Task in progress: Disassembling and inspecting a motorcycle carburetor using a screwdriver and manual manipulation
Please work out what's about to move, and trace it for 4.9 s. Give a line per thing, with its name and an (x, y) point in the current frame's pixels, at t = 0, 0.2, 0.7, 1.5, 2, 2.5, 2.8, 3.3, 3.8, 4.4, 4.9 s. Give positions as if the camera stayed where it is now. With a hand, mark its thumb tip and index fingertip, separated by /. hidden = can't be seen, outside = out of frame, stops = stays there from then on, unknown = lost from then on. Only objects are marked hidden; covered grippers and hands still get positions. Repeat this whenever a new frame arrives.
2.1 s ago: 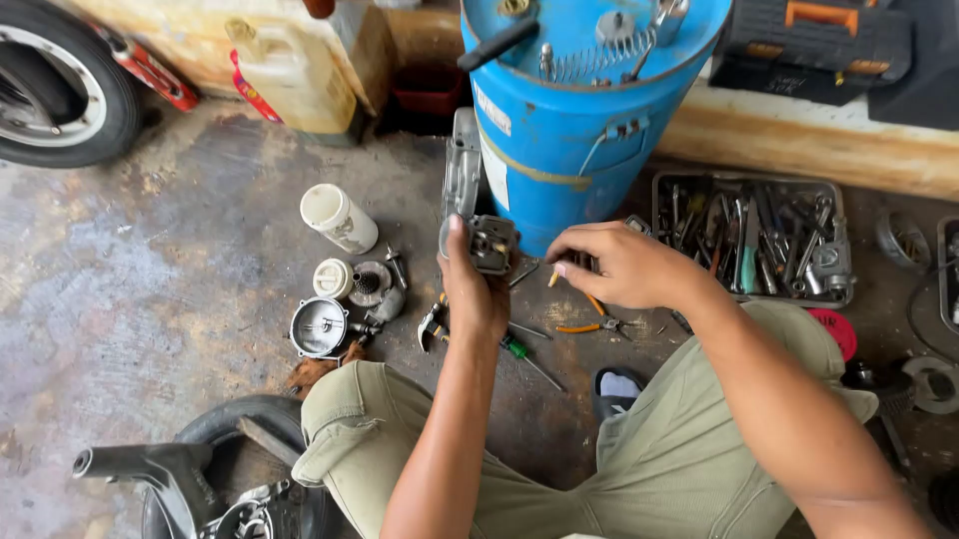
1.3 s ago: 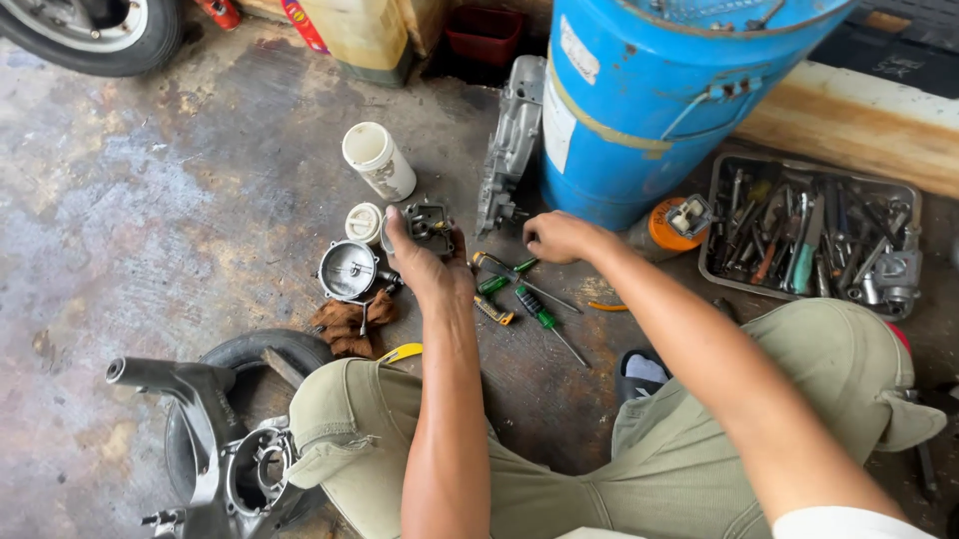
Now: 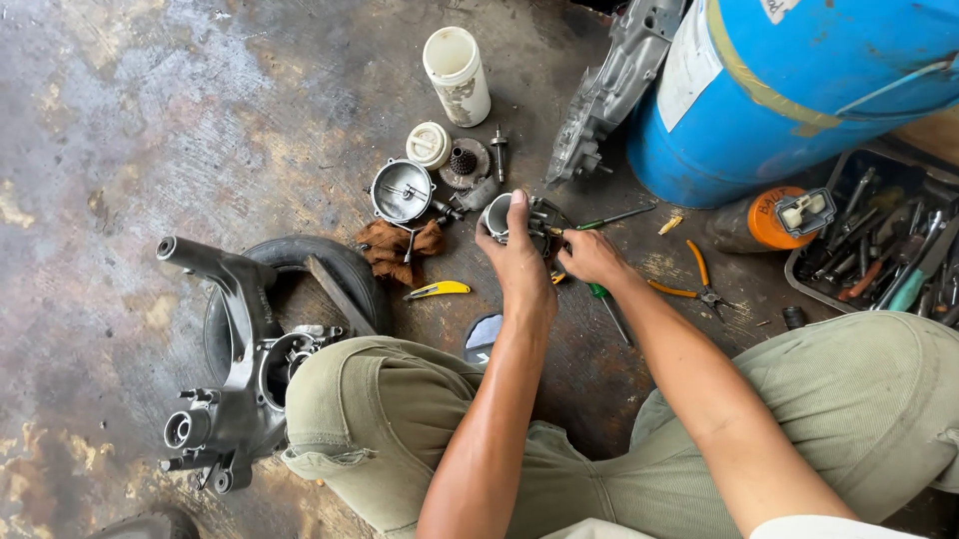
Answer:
grey metal carburetor body: (520, 219) (517, 214) (527, 207) (531, 198) (527, 209) (612, 198) (630, 195) (626, 201) (631, 209) (756, 241) (700, 256)
long black-handled screwdriver: (608, 256) (608, 256) (608, 256) (608, 256) (616, 244) (723, 255) outside hidden hidden outside outside
left hand: (516, 191)/(484, 215) (512, 192)/(482, 215) (518, 178)/(490, 207) (507, 167)/(497, 190) (485, 178)/(498, 188) (578, 161)/(578, 171) (598, 159)/(595, 170) (590, 175)/(575, 175) (620, 185)/(597, 202) (765, 198)/(699, 211) (713, 205)/(648, 239)
right hand: (563, 251)/(566, 251) (563, 252)/(564, 252) (576, 275)/(573, 275) (629, 246)/(626, 242) (583, 250)/(594, 240) (629, 253)/(631, 234) (732, 224)/(735, 219) (729, 259)/(713, 252) (709, 271)/(709, 250) (912, 275)/(913, 237) (745, 263)/(735, 238)

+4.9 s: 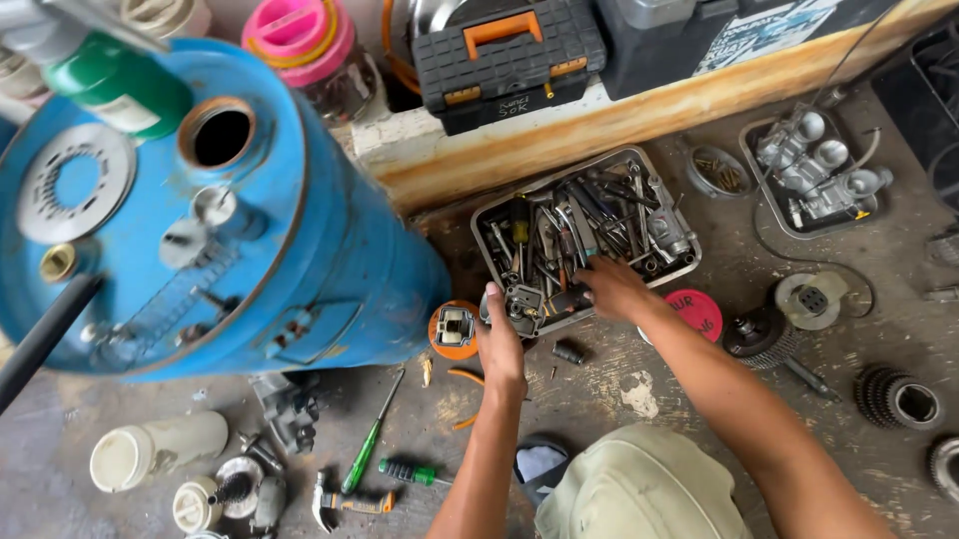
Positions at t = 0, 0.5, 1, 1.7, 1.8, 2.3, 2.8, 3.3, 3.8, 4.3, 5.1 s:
grey metal carburetor body: (517, 308) (516, 308) (482, 313) (508, 282) (505, 275) (495, 271) (490, 269) (482, 266) stops
long black-handled screwdriver: (587, 290) (706, 251) stops
short flat screwdriver with red collar: hidden hidden (554, 240) (578, 284) (581, 283) (572, 293) (571, 294) stops
left hand: (495, 270)/(484, 308) (487, 267)/(479, 308) (436, 285)/(464, 291) (469, 256)/(480, 259) (465, 251)/(475, 255) (452, 250)/(463, 251) (463, 255)/(455, 251) (471, 259)/(448, 252) (479, 266)/(446, 257) stops
right hand: (587, 296)/(573, 278) (579, 232)/(579, 218) (561, 244)/(551, 237) (573, 301)/(557, 281) (570, 301)/(558, 276) (564, 304)/(547, 289) (560, 304)/(545, 287) (564, 308)/(549, 289) (555, 305)/(546, 298) (547, 298)/(549, 293) (554, 302)/(544, 292)

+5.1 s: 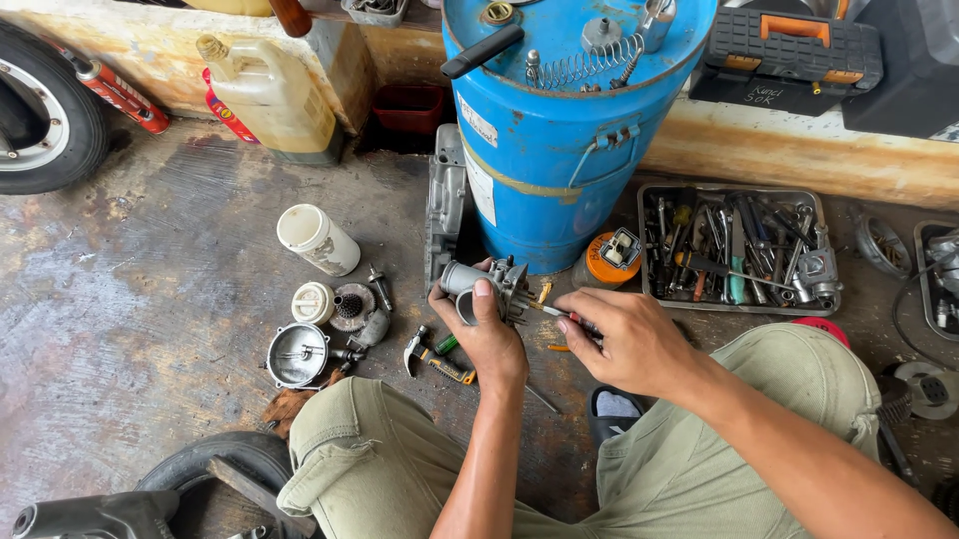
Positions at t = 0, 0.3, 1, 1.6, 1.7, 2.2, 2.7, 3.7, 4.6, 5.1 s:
left hand: (482, 283)/(454, 279) (476, 282)/(448, 277) (463, 286)/(457, 288) (461, 288)/(459, 289) (461, 287)/(460, 287) (465, 287)/(461, 287) (470, 287)/(458, 286) (488, 281)/(472, 278) (469, 285)/(454, 281) (466, 289)/(450, 285)
right hand: (565, 323)/(555, 312) (566, 320)/(549, 304) (572, 321)/(564, 314) (569, 319)/(562, 302) (569, 321)/(562, 302) (572, 322)/(566, 311) (567, 316)/(570, 305) (567, 326)/(566, 309) (575, 324)/(569, 305) (566, 315)/(572, 295)

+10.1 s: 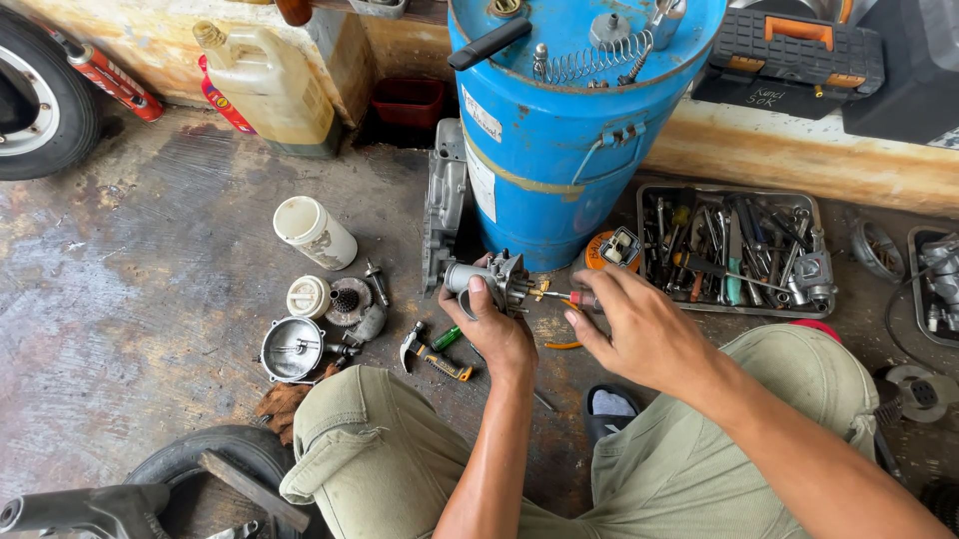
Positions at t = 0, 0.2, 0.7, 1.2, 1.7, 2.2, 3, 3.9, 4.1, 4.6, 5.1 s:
left hand: (471, 282)/(454, 277) (471, 282)/(456, 279) (473, 282)/(457, 278) (471, 281)/(456, 278) (473, 281)/(458, 279) (477, 282)/(460, 279) (491, 278)/(467, 272) (471, 281)/(470, 280) stops
right hand: (572, 313)/(577, 282) (582, 312)/(578, 294) (577, 311)/(573, 288) (577, 310)/(579, 290) (577, 311)/(576, 288) (579, 309)/(579, 289) (577, 311)/(574, 283) (589, 304)/(580, 288) (582, 308)/(571, 289) (578, 315)/(572, 297) (586, 309)/(583, 295)

